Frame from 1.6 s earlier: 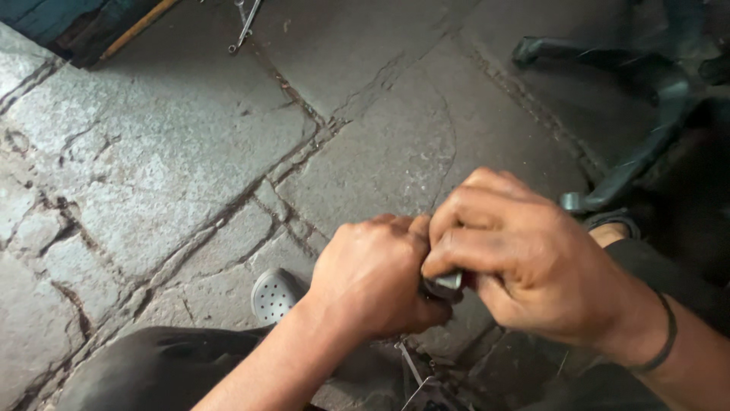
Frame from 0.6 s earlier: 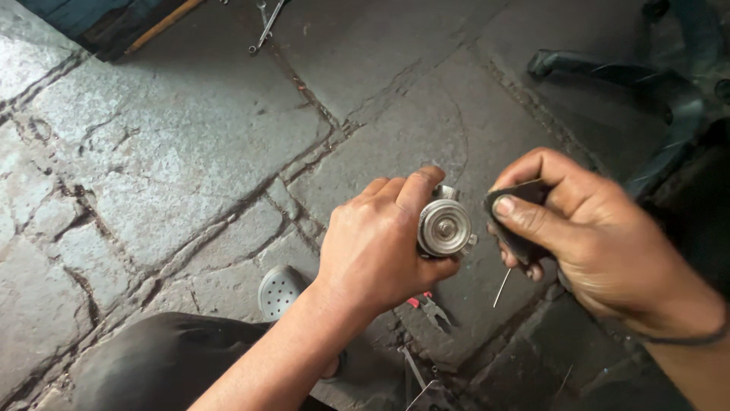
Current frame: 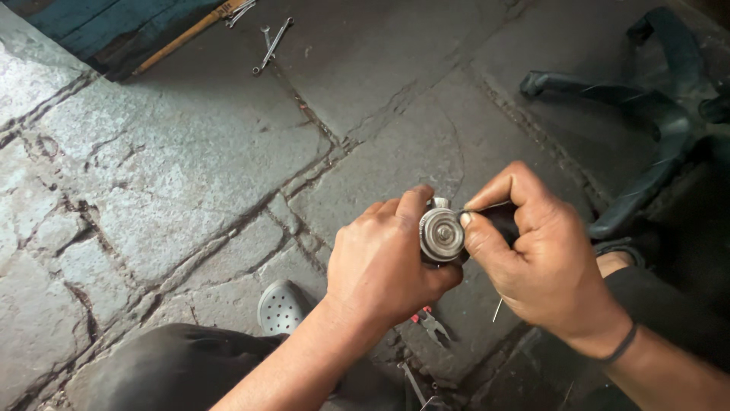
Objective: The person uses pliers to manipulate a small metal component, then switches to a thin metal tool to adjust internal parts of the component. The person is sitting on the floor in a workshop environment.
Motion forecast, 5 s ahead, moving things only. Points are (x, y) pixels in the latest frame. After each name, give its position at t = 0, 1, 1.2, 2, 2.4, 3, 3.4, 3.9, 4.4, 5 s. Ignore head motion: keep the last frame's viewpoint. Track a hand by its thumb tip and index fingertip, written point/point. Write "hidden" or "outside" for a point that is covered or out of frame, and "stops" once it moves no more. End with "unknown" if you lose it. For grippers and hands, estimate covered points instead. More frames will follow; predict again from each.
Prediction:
round silver metal component: (441, 233) (435, 233) (437, 233) (443, 237) (447, 237) (448, 239) (450, 249) (449, 251) (450, 243) (432, 226)
dark folded sandpaper piece: (495, 219) (542, 194) (535, 225) (493, 214) (490, 222) (486, 226) (484, 234) (463, 240) (479, 216) (477, 216)
left hand: (446, 272)/(425, 194) (450, 269)/(424, 195) (448, 269)/(425, 194) (450, 275)/(426, 207) (447, 271)/(421, 203) (448, 274)/(423, 208) (449, 287)/(426, 225) (445, 285)/(425, 221) (446, 283)/(426, 212) (436, 264)/(409, 186)
right hand: (463, 223)/(473, 211) (530, 209)/(513, 183) (537, 201)/(500, 197) (500, 226)/(482, 196) (476, 230)/(469, 210) (467, 232)/(465, 212) (463, 237)/(457, 220) (458, 234)/(454, 221) (472, 222)/(463, 207) (470, 226)/(463, 213)

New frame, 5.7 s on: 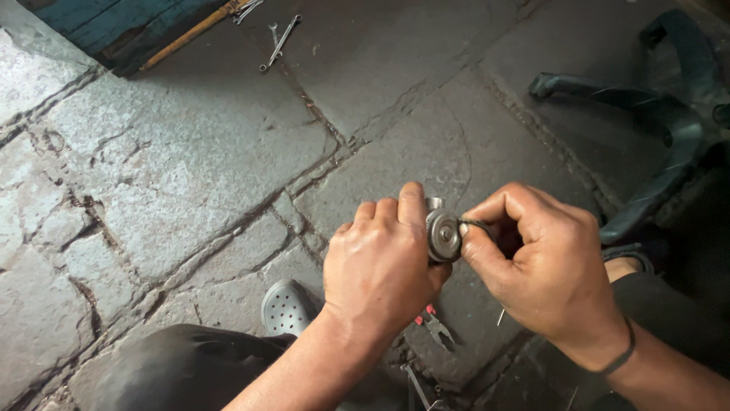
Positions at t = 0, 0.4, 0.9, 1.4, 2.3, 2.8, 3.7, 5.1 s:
dark folded sandpaper piece: (481, 228) (483, 232) (530, 230) (501, 230) (469, 252) (466, 252) (476, 255) (468, 259)
left hand: (437, 259)/(410, 200) (436, 257)/(410, 205) (443, 263)/(415, 189) (446, 275)/(426, 199) (441, 271)/(418, 194) (435, 264)/(411, 191) (430, 264)/(408, 199) (425, 276)/(410, 202)
right hand: (467, 232)/(474, 220) (465, 233)/(473, 223) (518, 204)/(503, 206) (498, 236)/(490, 221) (476, 248)/(466, 240) (473, 251)/(463, 236) (464, 259)/(455, 239) (474, 257)/(453, 245)

